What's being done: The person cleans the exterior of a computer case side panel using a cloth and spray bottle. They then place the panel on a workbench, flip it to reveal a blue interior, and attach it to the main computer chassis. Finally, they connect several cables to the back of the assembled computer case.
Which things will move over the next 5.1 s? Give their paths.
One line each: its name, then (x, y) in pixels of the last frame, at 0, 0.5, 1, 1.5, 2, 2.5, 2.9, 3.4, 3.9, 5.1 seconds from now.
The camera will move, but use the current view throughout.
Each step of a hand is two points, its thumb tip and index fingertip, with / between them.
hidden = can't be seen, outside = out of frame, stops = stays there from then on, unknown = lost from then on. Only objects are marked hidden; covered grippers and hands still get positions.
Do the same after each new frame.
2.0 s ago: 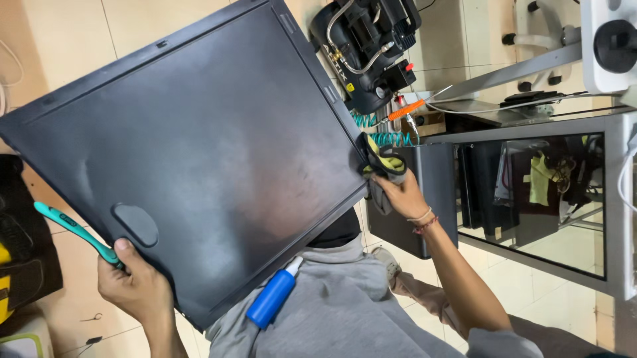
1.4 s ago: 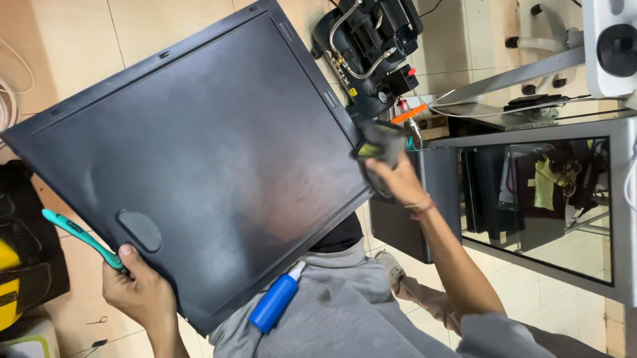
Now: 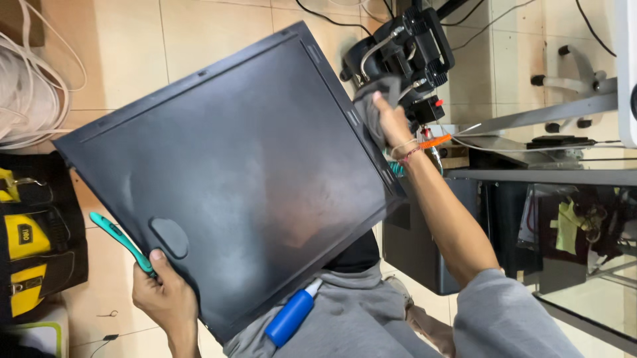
black and blue computer side panel: (237, 177) (240, 178) (244, 181) (237, 193) (228, 190) (211, 212) (213, 210) (228, 192) (249, 173) (247, 184)
gray and yellow cloth: (376, 104) (325, 54) (309, 10) outside (126, 110) (139, 23) (122, 231) (238, 330) (237, 301) (256, 270)
teal toothbrush: (123, 242) (129, 236) (163, 183) (189, 139) (126, 164) (96, 225) (80, 262) (141, 218) (187, 190) (193, 169)
left hand: (153, 260)/(164, 284) (153, 259)/(161, 281) (166, 221)/(157, 217) (191, 176)/(186, 173) (138, 207)/(161, 200) (112, 270)/(139, 250) (109, 300)/(138, 281) (146, 263)/(167, 259) (193, 226)/(188, 226) (201, 208)/(201, 207)
right hand: (375, 98)/(378, 114) (311, 54)/(338, 80) (303, 25)/(311, 21) outside (139, 147)/(116, 125) (159, 25)/(170, 15) (155, 262)/(121, 248) (272, 356)/(265, 335) (264, 324)/(242, 292) (275, 295)/(262, 264)

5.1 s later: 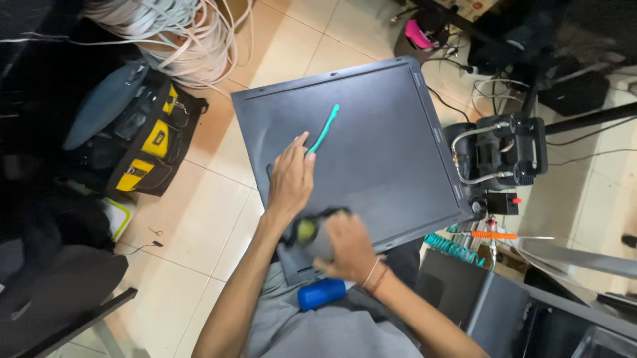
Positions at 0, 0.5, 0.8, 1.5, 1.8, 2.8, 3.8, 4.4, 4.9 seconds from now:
gray and yellow cloth: (314, 237) (397, 167) (328, 194) (362, 187) (349, 183) (358, 197) (338, 183) (277, 106) (291, 190)
teal toothbrush: (323, 132) (311, 138) (299, 127) (307, 154) (298, 156) (320, 165) (292, 203) (304, 223) (272, 235)
left hand: (313, 161)/(311, 162) (304, 164)/(299, 164) (292, 159)/(295, 166) (336, 209)/(313, 191) (327, 196)/(303, 195) (341, 204)/(325, 188) (304, 217)/(304, 228) (304, 234)/(295, 244) (286, 236)/(289, 250)
right hand: (316, 266)/(322, 233) (392, 189)/(413, 171) (332, 205)/(333, 196) (382, 215)/(369, 195) (377, 207)/(381, 180) (381, 200)/(374, 182) (312, 229)/(310, 190) (239, 136)/(241, 119) (286, 239)/(280, 229)

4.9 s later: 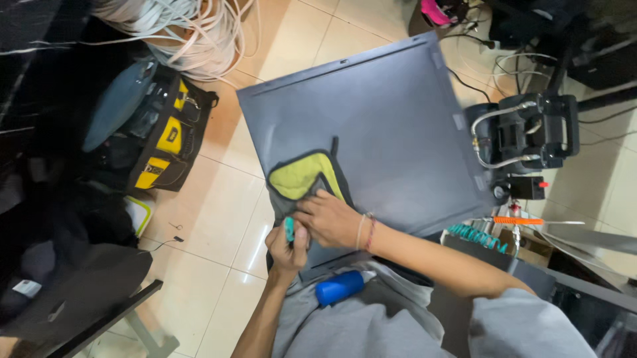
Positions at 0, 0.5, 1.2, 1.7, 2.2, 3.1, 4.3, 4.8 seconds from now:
gray and yellow cloth: (307, 184) (372, 215) (434, 193) (450, 181) (507, 129) (421, 77) (297, 105) (334, 216)
teal toothbrush: (290, 231) (330, 178) (354, 176) (350, 175) (353, 178) (360, 182) (306, 157) (296, 137)
left hand: (303, 232)/(307, 245) (324, 197)/(310, 214) (334, 195)/(328, 206) (333, 196)/(326, 207) (335, 202)/(328, 208) (341, 197)/(332, 208) (311, 166)/(308, 181) (303, 155)/(298, 174)
right hand: (304, 234)/(296, 224) (354, 269)/(352, 256) (412, 233)/(411, 222) (409, 214)/(409, 202) (523, 116)/(535, 105) (391, 108)/(393, 80) (279, 149)/(265, 131) (326, 260)/(305, 251)

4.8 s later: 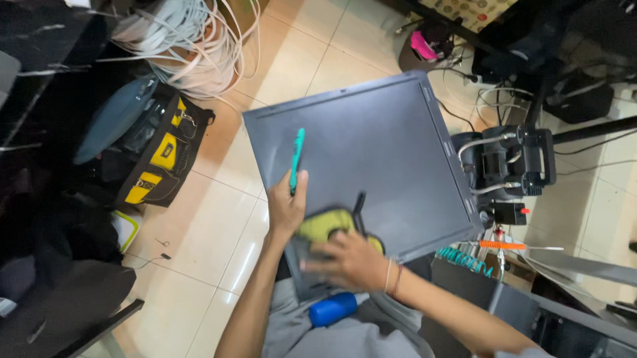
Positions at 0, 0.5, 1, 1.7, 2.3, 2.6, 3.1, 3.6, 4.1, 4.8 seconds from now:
black and blue computer side panel: (363, 179) (365, 178) (361, 181) (376, 205) (378, 205) (379, 200) (379, 200) (378, 199) (380, 202) (384, 204)
gray and yellow cloth: (331, 239) (334, 241) (435, 202) (428, 248) (399, 229) (407, 230) (407, 230) (407, 230) (407, 230) (406, 236)
teal toothbrush: (297, 161) (313, 166) (349, 184) (358, 208) (353, 202) (351, 201) (351, 201) (351, 201) (351, 201) (359, 196)
blue spray bottle: (333, 308) (333, 308) (333, 308) (333, 308) (333, 308) (325, 315) (321, 319) (349, 290) (388, 230) (438, 206)
left hand: (304, 179)/(297, 197) (315, 183)/(303, 200) (335, 203)/(328, 200) (344, 221)/(342, 214) (340, 223)/(336, 207) (331, 240)/(330, 224) (332, 235)/(328, 223) (332, 235)/(327, 221) (332, 229)/(331, 220) (339, 202)/(334, 191)
right hand: (322, 282)/(301, 273) (322, 292)/(317, 272) (445, 191)/(457, 168) (436, 245)/(455, 240) (402, 227)/(414, 207) (348, 323)/(340, 313) (337, 329)/(333, 319) (353, 310)/(348, 275) (381, 267)/(380, 232) (409, 218)/(425, 204)

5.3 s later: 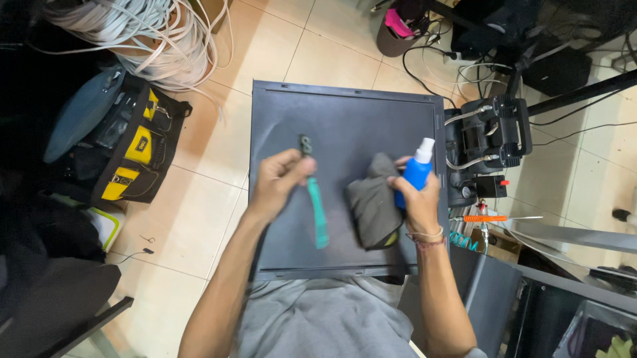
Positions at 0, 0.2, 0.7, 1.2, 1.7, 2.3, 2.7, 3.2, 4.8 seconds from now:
black and blue computer side panel: (348, 183) (348, 183) (344, 186) (332, 197) (318, 163) (276, 24) outside hidden hidden
gray and yellow cloth: (376, 206) (354, 240) (391, 234) (400, 235) (394, 208) (402, 81) outside hidden outside
teal toothbrush: (315, 197) (349, 211) (390, 216) (402, 215) (396, 194) (408, 76) outside hidden hidden
blue spray bottle: (416, 173) (363, 187) (406, 185) (420, 181) (416, 160) outside outside hidden outside
left hand: (311, 166)/(312, 173) (353, 185)/(347, 188) (280, 189)/(265, 166) (262, 196)/(235, 185) (247, 183)/(218, 176) (181, 89)/(156, 105) outside unknown
right hand: (389, 183)/(398, 169) (344, 219)/(349, 194) (386, 197)/(403, 199) (397, 199)/(406, 191) (387, 178)/(398, 167) (399, 34)/(411, 22) outside unknown

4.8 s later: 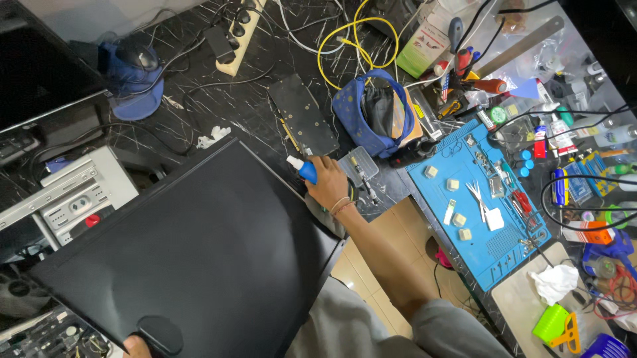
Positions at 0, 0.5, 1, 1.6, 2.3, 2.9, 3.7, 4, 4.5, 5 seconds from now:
black and blue computer side panel: hidden (212, 264) (219, 277) (200, 289) (161, 314) (165, 300) outside outside outside (14, 341)
gray and yellow cloth: (323, 207) (335, 200) (334, 199) (319, 202) stops
blue spray bottle: (306, 171) (298, 174) (297, 173) (291, 154) (281, 163) (270, 165) stops
right hand: (309, 184)/(308, 162) (296, 188)/(303, 168) (298, 187)/(301, 165) (284, 164)/(294, 139) (281, 174)/(289, 147) (285, 215)/(285, 195) (234, 284)/(226, 236) (185, 213)/(171, 178) (64, 179)/(130, 204) (110, 208)/(144, 221)

